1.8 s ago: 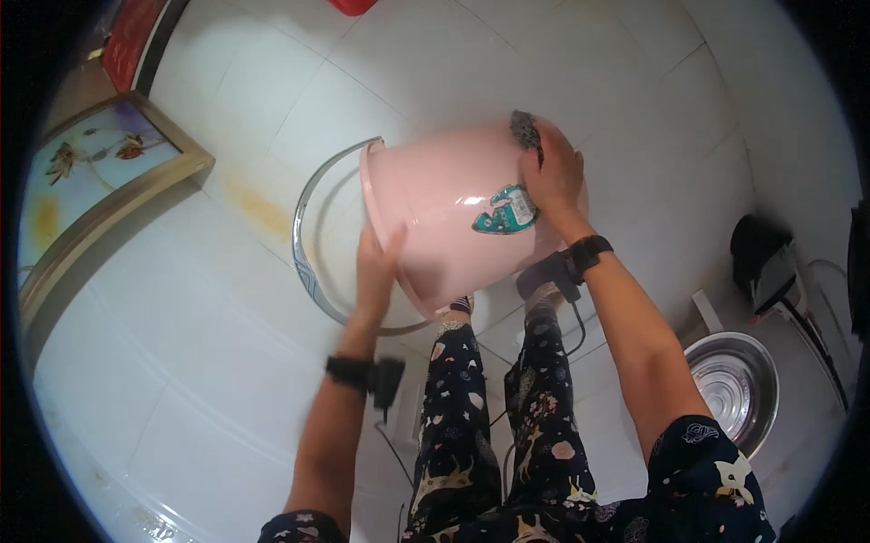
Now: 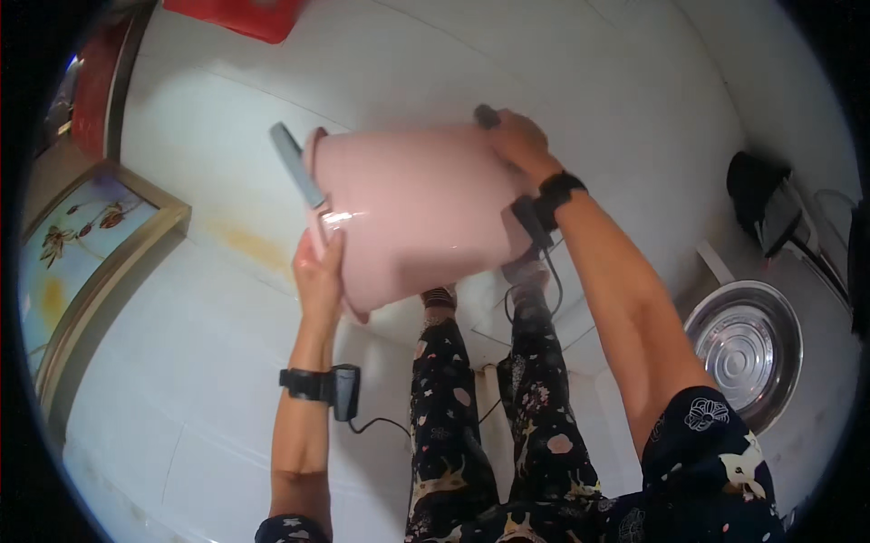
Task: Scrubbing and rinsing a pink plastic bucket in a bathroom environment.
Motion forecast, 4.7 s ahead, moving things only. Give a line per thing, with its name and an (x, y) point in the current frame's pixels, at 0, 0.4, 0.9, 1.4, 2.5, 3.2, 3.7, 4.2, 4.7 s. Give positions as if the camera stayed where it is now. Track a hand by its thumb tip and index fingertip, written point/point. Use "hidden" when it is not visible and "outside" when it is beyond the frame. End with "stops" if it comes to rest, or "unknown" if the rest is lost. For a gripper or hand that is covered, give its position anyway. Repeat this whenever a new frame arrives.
pink plastic bucket: (421, 214) (367, 230) (403, 190) (360, 163) (339, 207) (358, 223) (352, 210) (399, 127) (359, 174)
steel wool scrubber: (488, 118) (429, 141) (550, 142) (266, 197) (298, 89) (338, 106) (448, 148) (456, 57) (403, 108)
left hand: (339, 230)/(336, 215) (271, 228)/(275, 221) (280, 221)/(288, 208) (240, 269)/(255, 258) (247, 285)/(266, 279) (253, 277)/(271, 274) (251, 265)/(267, 282) (349, 201)/(359, 192) (376, 214)/(363, 167)
right hand: (490, 132)/(494, 128) (441, 160)/(443, 141) (551, 146)/(543, 130) (327, 234)/(291, 174) (305, 103)/(318, 97) (335, 119)/(354, 111) (442, 134)/(442, 134) (457, 78)/(464, 41) (410, 131)/(413, 88)

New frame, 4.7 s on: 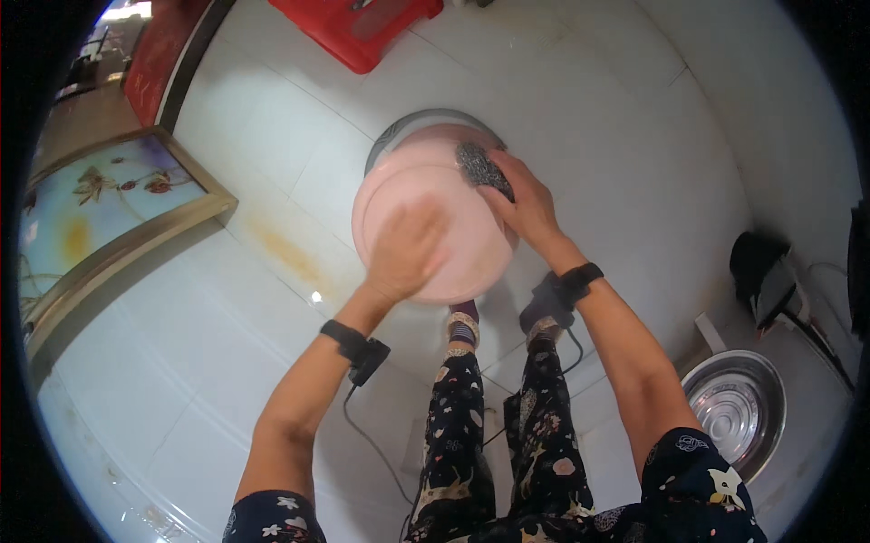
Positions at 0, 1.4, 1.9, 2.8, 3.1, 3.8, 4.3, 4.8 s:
pink plastic bucket: (435, 214) (425, 204) (409, 176) (467, 169) (487, 198) (448, 149) (436, 135) (437, 135)
steel wool scrubber: (483, 170) (496, 183) (447, 139) (472, 90) (547, 217) (466, 204) (458, 181) (446, 154)
left hand: (442, 250)/(440, 210) (443, 249)/(446, 208) (399, 192)/(381, 152) (448, 167)/(426, 125) (479, 202)/(474, 153) (419, 140)/(382, 110) (392, 129)/(352, 111) unknown
right hand: (485, 190)/(493, 155) (494, 211)/(513, 179) (451, 164)/(463, 126) (491, 110)/(484, 77) (539, 237)/(557, 205) (479, 228)/(486, 192) (464, 200)/(483, 162) (464, 182)/(459, 146)

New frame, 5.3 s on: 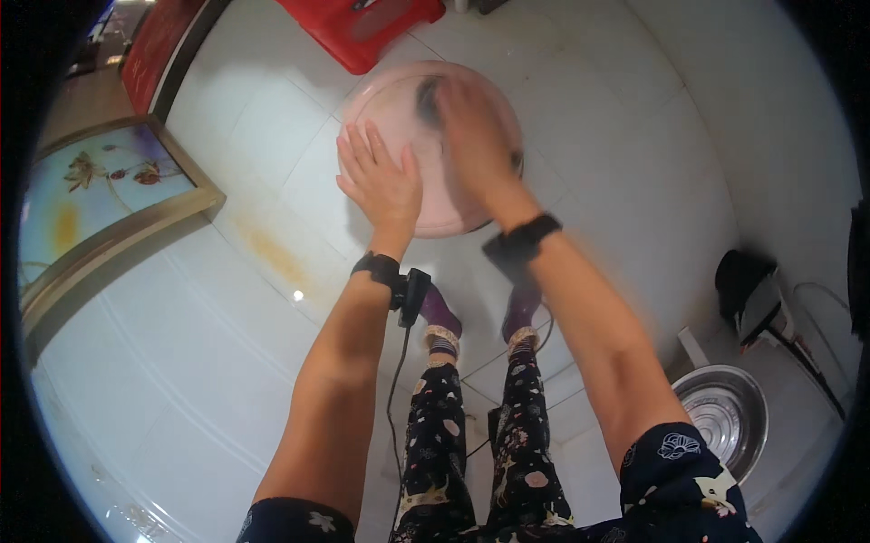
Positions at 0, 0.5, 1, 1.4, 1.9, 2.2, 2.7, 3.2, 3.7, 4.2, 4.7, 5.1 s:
pink plastic bucket: (430, 147) (451, 183) stops
steel wool scrubber: (431, 102) (375, 165) (368, 165) (368, 173) (408, 141) (391, 235) (533, 260) (496, 250) (488, 243) (490, 202) (499, 153) (456, 214)
left hand: (406, 150)/(369, 124) (409, 207)/(357, 202) (414, 212)/(361, 204) (423, 211)/(371, 200) (375, 161)/(357, 134) (418, 152)/(380, 121) (416, 145)/(383, 116) (419, 151)/(387, 122) (408, 156)/(376, 125) (412, 159)/(384, 123) (424, 151)/(391, 127) (420, 151)/(391, 125)
right hand: (449, 128)/(443, 95) (397, 178)/(384, 146) (399, 179)/(371, 153) (402, 184)/(370, 162) (421, 153)/(405, 124) (412, 250)/(392, 234) (550, 275)/(532, 261) (514, 266)/(493, 255) (509, 252)/(499, 246) (507, 212)/(496, 195) (513, 166)/(506, 149) (480, 225)/(465, 214)

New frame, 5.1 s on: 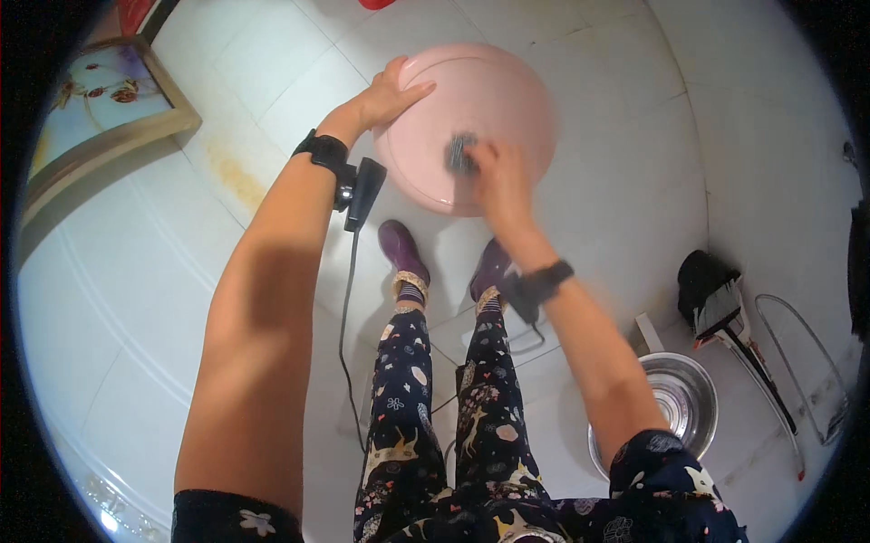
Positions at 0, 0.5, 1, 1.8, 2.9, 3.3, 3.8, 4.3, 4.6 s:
steel wool scrubber: (461, 153) (495, 188) (453, 132) hidden (591, 178) (577, 171) (385, 131) (491, 98) outside
left hand: (435, 86)/(403, 58) (432, 86)/(401, 59) (433, 136)/(378, 85) (434, 139)/(378, 97) (430, 132)/(381, 97) (404, 117)/(381, 97) (372, 113)/(371, 105) (360, 223)/(355, 218) (346, 273)/(349, 271)
right hand: (483, 168)/(471, 155) (510, 203)/(502, 187) (468, 143)/(463, 128) (427, 93)/(419, 71) (592, 165)/(593, 165) (576, 156)/(583, 147) (403, 152)/(389, 129) (484, 84)/(472, 75) outside

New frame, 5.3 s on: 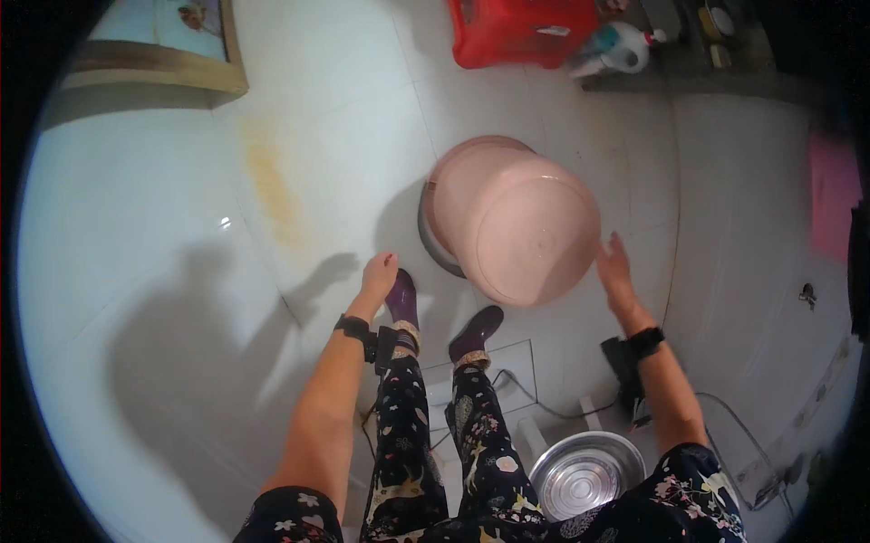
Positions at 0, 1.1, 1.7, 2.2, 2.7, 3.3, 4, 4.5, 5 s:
white handheld shower head: hidden hidden (786, 484) (786, 457) (780, 464) (764, 480) (719, 416) (744, 460) (750, 468)
chrome faucet lever: hidden hidden (743, 533) (743, 533) (743, 533) (743, 533) (744, 506) (744, 517) (744, 517)
left hand: (396, 258)/(394, 260) (235, 417)/(237, 426) (330, 348)/(324, 320) (578, 454)/(569, 432) (572, 459)/(561, 439) (744, 498)/(742, 487) (686, 472)/(680, 459) (742, 495)/(714, 491) (743, 509)/(717, 502)
right hand: (592, 241)/(608, 236) (607, 417)/(606, 413) (702, 526)/(705, 524) (765, 486)/(772, 483) unknown

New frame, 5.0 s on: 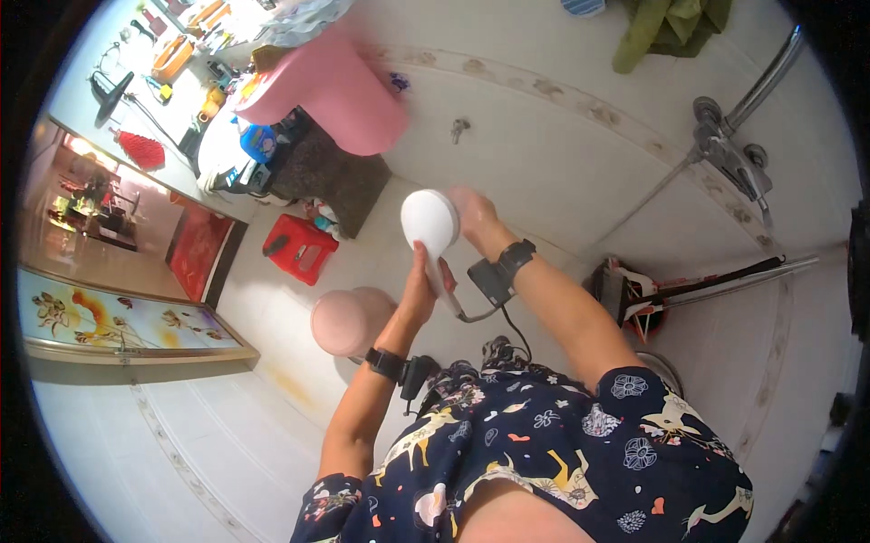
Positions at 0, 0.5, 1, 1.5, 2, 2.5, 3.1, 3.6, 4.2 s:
white handheld shower head: (431, 228) (432, 185) (411, 195) (392, 229) (392, 199) (340, 214) (295, 321) (312, 283) (310, 244)
left hand: (411, 243)/(446, 267) (422, 203)/(452, 218) (392, 215)/(414, 212) (343, 286)/(350, 281) (364, 461)/(369, 460) (369, 436)/(374, 434) (372, 441)/(377, 439) (374, 442)/(379, 440) (364, 427)/(370, 428)
right hand: (456, 186)/(447, 185) (442, 254)/(451, 217) (448, 254)/(456, 233) (438, 277)/(442, 265) (415, 253)/(418, 252) (368, 259)/(373, 257) (336, 330)/(332, 320) (349, 304)/(345, 292) (344, 275)/(348, 270)

